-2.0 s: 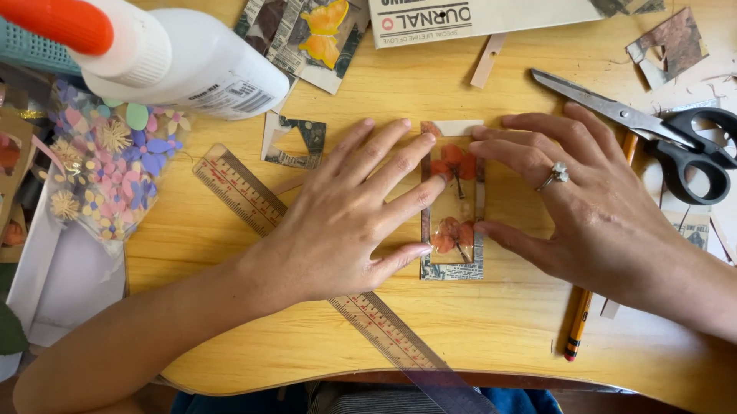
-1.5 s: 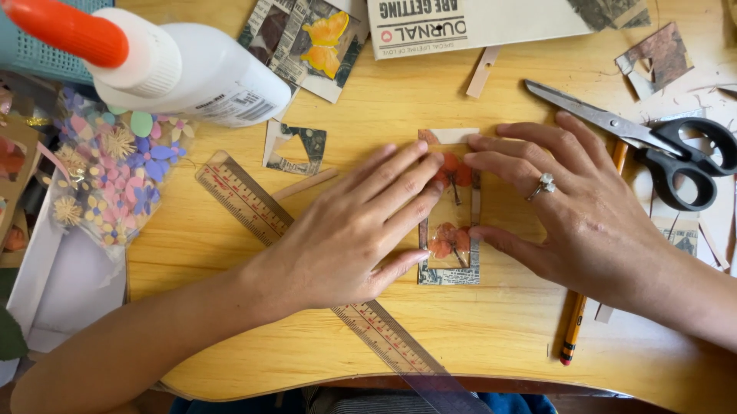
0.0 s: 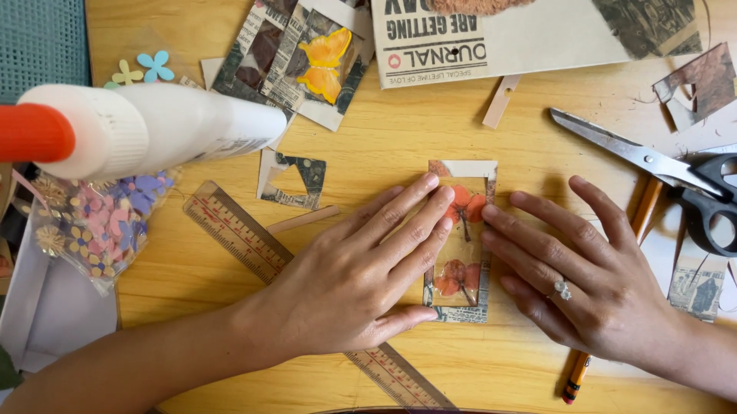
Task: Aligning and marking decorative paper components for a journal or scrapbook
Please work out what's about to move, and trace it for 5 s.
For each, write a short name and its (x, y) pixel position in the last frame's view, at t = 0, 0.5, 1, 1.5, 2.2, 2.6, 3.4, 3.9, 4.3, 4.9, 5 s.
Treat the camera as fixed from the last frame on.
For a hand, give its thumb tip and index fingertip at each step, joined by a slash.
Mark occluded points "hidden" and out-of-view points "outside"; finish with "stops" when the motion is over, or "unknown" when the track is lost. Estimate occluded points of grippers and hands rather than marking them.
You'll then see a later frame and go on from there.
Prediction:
rectangular printed paper frame: (459, 241) (460, 242) (460, 242) (462, 235) (457, 233) (460, 245) (490, 259) (545, 203) (596, 192) (611, 197) (619, 201)
clear sticker strip with two red flowers: (461, 244) (461, 244) (461, 244) (459, 237) (464, 249) (464, 249) (464, 249) (464, 249) (464, 249) (453, 259) (467, 265)
left hand: (439, 313)/(447, 221) (434, 314)/(446, 223) (433, 319)/(464, 218) (443, 322)/(460, 204) (454, 316)/(445, 202) (410, 253)/(424, 211) (445, 301)/(464, 257) (438, 284)/(451, 226) (450, 241)/(442, 185) (458, 177)/(498, 152) (467, 178)/(511, 151)
right hand: (504, 274)/(485, 233) (484, 326)/(460, 271) (484, 326)/(459, 270) (484, 320)/(466, 261) (497, 324)/(476, 294) (502, 299)/(501, 267) (532, 309)/(512, 263) (609, 253)/(580, 241) (667, 257)/(622, 224) (679, 264)/(628, 231) (674, 278)/(638, 231)

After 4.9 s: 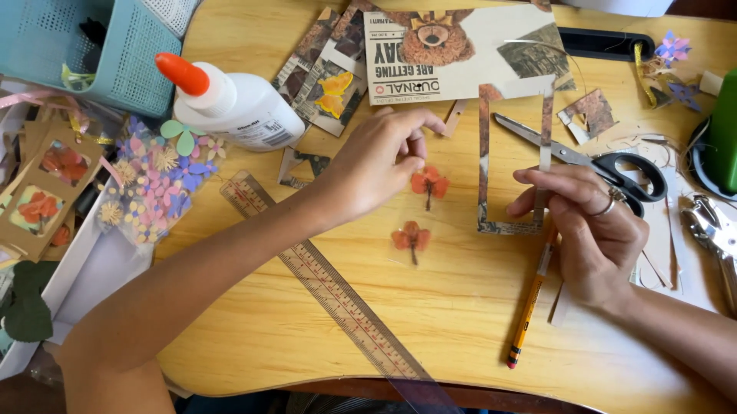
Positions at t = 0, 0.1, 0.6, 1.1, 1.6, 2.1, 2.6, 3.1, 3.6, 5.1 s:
rectangular printed paper frame: (515, 156) (519, 158) (467, 184) (488, 186) (481, 185) (473, 190) (459, 186) (459, 188) (462, 185) (477, 189)
clear sticker strip with two red flowers: (419, 213) (426, 206) (461, 184) (486, 192) (478, 190) (474, 189) (460, 181) (460, 183) (462, 179) (469, 184)
small brown paper scrap with cutout: (587, 116) (587, 116) (587, 116) (587, 116) (587, 116) (587, 116) (587, 116) (589, 126) (633, 117) (496, 217)
left hand: (423, 161)/(447, 139) (426, 155)/(451, 131) (428, 140)/(422, 106) (454, 184)/(469, 151) (460, 190)/(474, 178) (458, 183)/(469, 181) (447, 174)/(455, 173) (446, 171)/(455, 173) (447, 172)/(458, 171) (455, 188)/(465, 169)
right hand: (563, 198)/(530, 180) (560, 207)/(536, 179) (523, 233)/(497, 204) (504, 228)/(512, 200) (496, 232)/(512, 196) (505, 224)/(522, 191) (708, 118)/(666, 121) (599, 138)/(594, 94) (652, 109)/(671, 92) (517, 222)/(525, 204)

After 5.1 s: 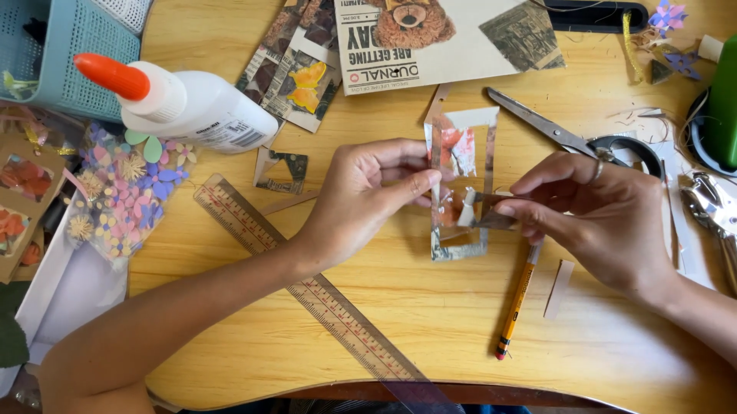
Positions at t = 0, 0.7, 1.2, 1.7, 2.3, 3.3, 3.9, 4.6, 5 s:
rectangular printed paper frame: (463, 184) (455, 166) (448, 160) (468, 186) (481, 218) (484, 238) (491, 208) (486, 228) (495, 192)
clear sticker strip with two red flowers: (454, 178) (426, 189) (455, 173) (460, 169) stops
small brown paper scrap with cutout: (486, 210) (523, 175) (505, 169) (531, 139) (483, 199) (490, 225) (497, 201) (496, 222) (498, 199)
left hand: (438, 184)/(448, 162) (431, 159)/(437, 150) (428, 160)/(417, 148) (442, 183)/(442, 171) (462, 219)/(452, 201) (466, 236)/(481, 193) (465, 223)/(468, 231) (458, 230)/(453, 256) (456, 214)/(467, 209)
right hand: (508, 217)/(515, 197) (549, 157)/(542, 138) (537, 172)/(522, 150) (536, 174)/(537, 169) (510, 220)/(504, 207) (505, 238)/(496, 228) (517, 213)/(519, 214) (562, 198)/(531, 195) (531, 207)/(522, 193)

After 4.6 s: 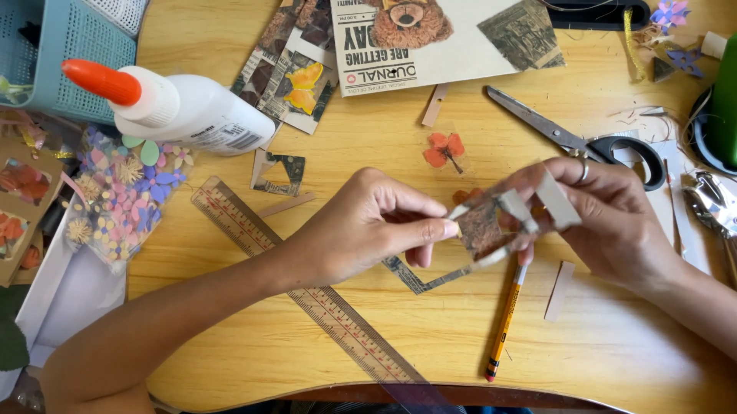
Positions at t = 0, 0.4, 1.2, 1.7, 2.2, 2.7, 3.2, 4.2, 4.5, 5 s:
rectangular printed paper frame: (484, 230) (492, 193) (484, 186) (490, 198) (496, 198) (498, 201) (500, 204) (492, 183) (465, 141) (500, 200)
small brown paper scrap with cutout: (493, 224) (494, 201) (486, 213) (485, 220) (486, 220) (488, 223) (486, 227) (486, 213) (517, 168) (486, 220)
left hand: (454, 233)/(450, 259) (452, 216)/(463, 210) (462, 230)/(460, 214) (463, 236)/(461, 216) (466, 231)/(453, 206) (468, 234)/(464, 214) (469, 233)/(464, 224) (462, 217)/(468, 194) (433, 180)/(449, 162) (460, 227)/(472, 204)
right hand: (560, 199)/(529, 196) (529, 208)/(520, 194) (507, 226)/(518, 214) (510, 229)/(503, 210) (509, 234)/(499, 229) (513, 234)/(495, 216) (513, 227)/(497, 238) (500, 240)/(506, 239) (532, 188)/(533, 180) (524, 214)/(508, 206)

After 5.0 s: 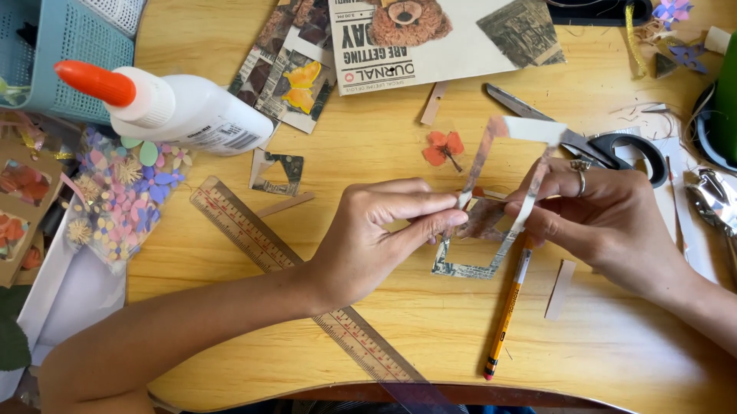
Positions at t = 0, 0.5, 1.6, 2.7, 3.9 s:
rectangular printed paper frame: (497, 199) (506, 215) (490, 185) (489, 200) (418, 210)
small brown paper scrap with cutout: (484, 219) (487, 232) (479, 201) (487, 204) (558, 103)
left hand: (457, 226)/(469, 203) (462, 234)/(470, 220) (458, 213)/(455, 207) (462, 221)/(460, 212) (397, 217)/(418, 208)
right hand: (522, 213)/(507, 205) (526, 222)/(504, 216) (522, 202)/(509, 206) (538, 192)/(522, 190) (531, 218)/(467, 221)

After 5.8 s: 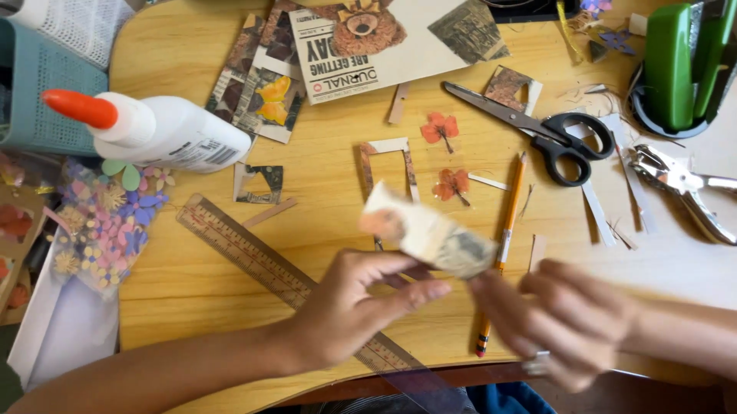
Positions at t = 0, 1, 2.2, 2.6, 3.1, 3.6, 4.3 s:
rectangular printed paper frame: (391, 195) (391, 195) (391, 195) (391, 195) (390, 194) (393, 191) (411, 200)
clear sticker strip with two red flowers: (446, 160) (446, 160) (446, 160) (446, 160) (446, 160) (429, 138) (423, 159)
rectangular printed paper piece: (428, 232) (444, 211) hidden (528, 73) stops
left hand: (434, 285)/(448, 275) (424, 267)/(415, 284) (423, 279)/(410, 292) (429, 336)/(422, 334) (367, 211)/(370, 208) (363, 191)/(362, 176) (413, 286)/(407, 210)
right hand: (487, 290)/(485, 291) (471, 241)/(466, 258) unknown

